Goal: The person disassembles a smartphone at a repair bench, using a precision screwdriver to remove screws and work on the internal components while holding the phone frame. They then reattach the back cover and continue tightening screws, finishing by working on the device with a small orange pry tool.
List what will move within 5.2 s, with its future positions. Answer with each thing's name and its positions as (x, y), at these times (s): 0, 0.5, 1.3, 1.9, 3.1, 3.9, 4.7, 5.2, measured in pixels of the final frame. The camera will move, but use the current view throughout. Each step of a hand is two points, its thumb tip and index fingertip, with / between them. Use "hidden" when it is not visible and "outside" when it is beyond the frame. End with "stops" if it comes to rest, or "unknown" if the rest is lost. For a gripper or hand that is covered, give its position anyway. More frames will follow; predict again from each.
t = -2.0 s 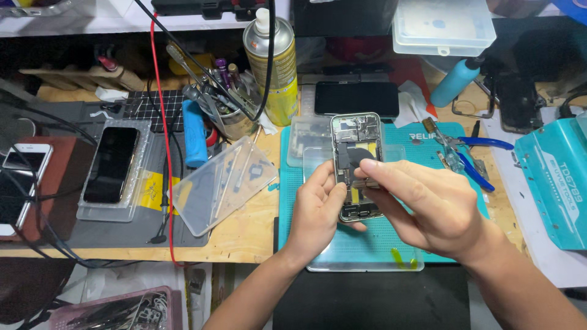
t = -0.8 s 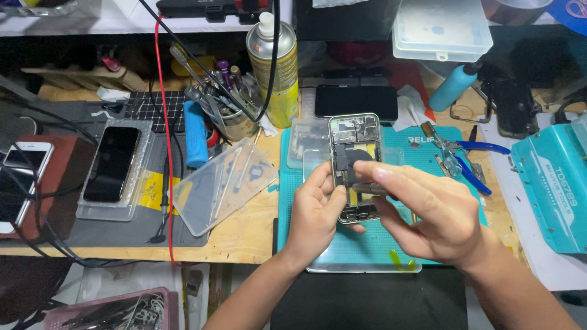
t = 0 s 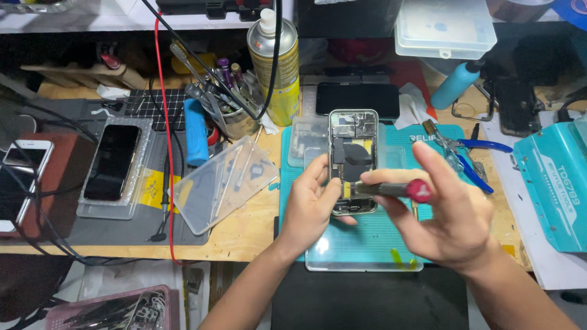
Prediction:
opened smartphone frame: (353, 162) (348, 196) (292, 180) (278, 178) (366, 217) (363, 223) (361, 224) (310, 194)
red-capped precision screwdriver: (387, 190) (411, 151) (430, 183) (368, 207) (467, 199) (462, 205) (464, 209) (474, 204)
left hand: (338, 181)/(346, 157) (323, 188)/(343, 176) (285, 166)/(287, 142) (265, 164)/(249, 127) (382, 229)/(377, 209) (376, 231)/(370, 221) (374, 232)/(369, 222) (314, 189)/(313, 172)
right hand: (386, 190)/(413, 145) (388, 160)/(381, 150) (436, 161)/(406, 173) (361, 217)/(356, 204) (460, 196)/(455, 192) (449, 202)/(445, 198) (447, 207)/(445, 202) (462, 200)/(459, 193)

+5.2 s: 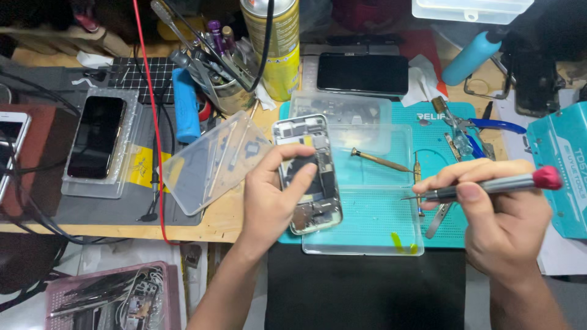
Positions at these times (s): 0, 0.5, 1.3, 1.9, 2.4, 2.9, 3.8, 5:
opened smartphone frame: (308, 174) (300, 172) (333, 177) (333, 180) (362, 208) (368, 217) (366, 217) (363, 215)
red-capped precision screwdriver: (482, 188) (428, 187) (437, 186) (437, 191) (488, 204) (488, 212) (484, 216) (478, 218)
left hand: (313, 169)/(312, 151) (303, 166)/(304, 149) (339, 171)/(341, 155) (341, 174)/(343, 158) (377, 216)/(373, 197) (381, 229)/(373, 215) (379, 228)/(373, 216) (378, 226)/(370, 206)
right hand: (469, 183)/(466, 176) (419, 184)/(415, 184) (429, 194)/(443, 166) (427, 197)/(444, 171) (482, 208)/(523, 170) (476, 220)/(476, 200) (473, 218)/(481, 195) (465, 216)/(517, 184)

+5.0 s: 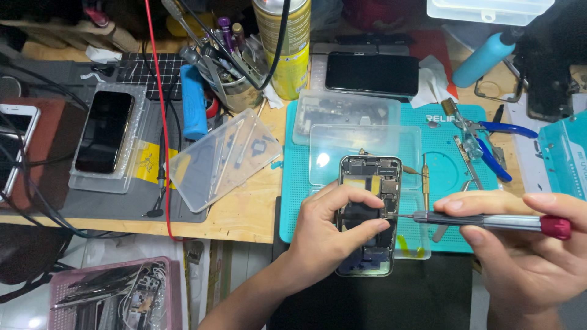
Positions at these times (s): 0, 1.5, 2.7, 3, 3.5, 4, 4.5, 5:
opened smartphone frame: (369, 216) (369, 222) (369, 222) (369, 221) (369, 222) (357, 211) (360, 207) (362, 209)
red-capped precision screwdriver: (486, 222) (509, 208) (475, 203) (471, 203) (468, 200) (432, 177) (425, 157) (430, 160)
left hand: (383, 228)/(376, 207) (382, 223)/(377, 200) (381, 219)/(374, 212) (379, 219)/(372, 211) (380, 219)/(374, 209) (367, 202)/(363, 196) (371, 197)/(367, 193) (372, 199)/(369, 195)
right hand: (472, 220)/(528, 188) (495, 205)/(515, 183) (457, 203)/(534, 183) (452, 201)/(525, 189) (448, 202)/(513, 180) (415, 188)/(450, 152) (405, 164)/(438, 124) (403, 165)/(458, 121)

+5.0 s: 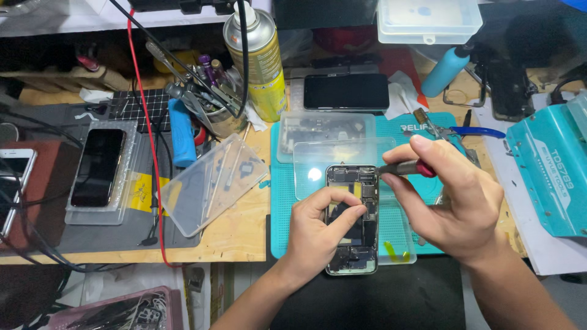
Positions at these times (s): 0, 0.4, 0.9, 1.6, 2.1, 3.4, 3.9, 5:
red-capped precision screwdriver: (404, 168) (408, 166) (415, 169) (420, 169) (423, 171) (448, 203) (443, 208) (442, 198)
right hand: (382, 175)/(421, 131) (382, 181)/(427, 134) (384, 180)/(441, 132) (389, 183)/(450, 133) (389, 181)/(450, 129) (413, 207)/(481, 175) (407, 210)/(472, 179) (406, 199)/(475, 174)

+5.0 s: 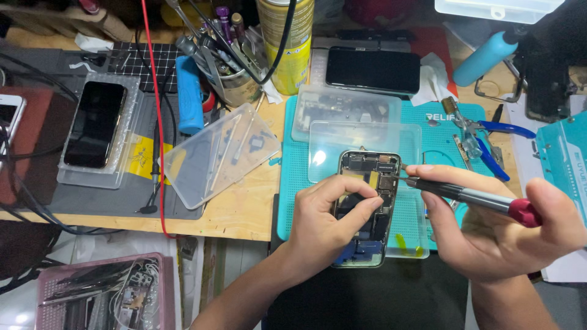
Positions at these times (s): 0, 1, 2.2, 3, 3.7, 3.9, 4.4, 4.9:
opened smartphone frame: (365, 209) (365, 209) (363, 208) (359, 207) (355, 207) (354, 208) (351, 206) (349, 205)
red-capped precision screwdriver: (468, 195) (458, 193) (440, 190) (424, 192) (421, 179) (419, 177) (417, 172) (413, 171)
left hand: (376, 203)/(369, 195) (376, 204)/(368, 196) (376, 202)/(370, 194) (371, 198)/(365, 192) (365, 195)/(361, 191) (365, 195)/(360, 191) (360, 193)/(357, 188) (359, 191)/(354, 187)
right hand: (424, 192)/(515, 173) (421, 195)/(516, 183) (413, 198)/(482, 167) (408, 193)/(444, 168) (406, 183)/(447, 150) (402, 184)/(443, 147) (407, 175)/(446, 140) (400, 170)/(445, 141)

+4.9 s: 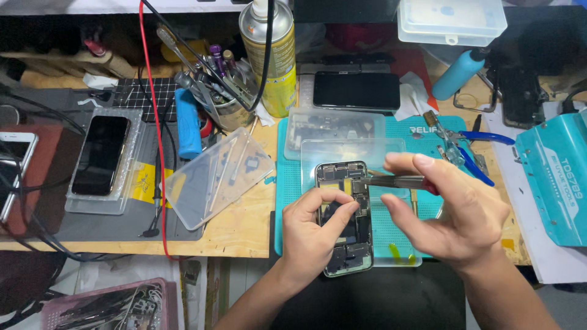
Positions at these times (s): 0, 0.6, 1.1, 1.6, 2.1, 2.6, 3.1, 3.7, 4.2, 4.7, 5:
opened smartphone frame: (344, 219) (351, 221) (352, 219) (345, 213) (348, 216) (349, 215) (348, 215) (351, 204) (358, 214) stops
red-capped precision screwdriver: (400, 182) (422, 187) (441, 195) (446, 201) (437, 212) (435, 211) (436, 209) (445, 189) (464, 179) (460, 175) (458, 176)
left hand: (352, 205)/(348, 201) (359, 210)/(355, 203) (360, 208)/(355, 202) (354, 205)/(349, 197) (359, 211)/(354, 202) (359, 209)/(354, 201) (361, 211)/(354, 197) (340, 195)/(304, 140) (350, 205)/(351, 173) stops
right hand: (389, 182)/(425, 152) (388, 195)/(450, 159) (403, 196)/(486, 159) (431, 198)/(441, 178) (411, 218)/(481, 174) (412, 215)/(471, 174) (413, 213)/(475, 173) (424, 192)/(490, 159) (440, 179)/(514, 153) (430, 178)/(503, 148) (430, 179)/(502, 149)

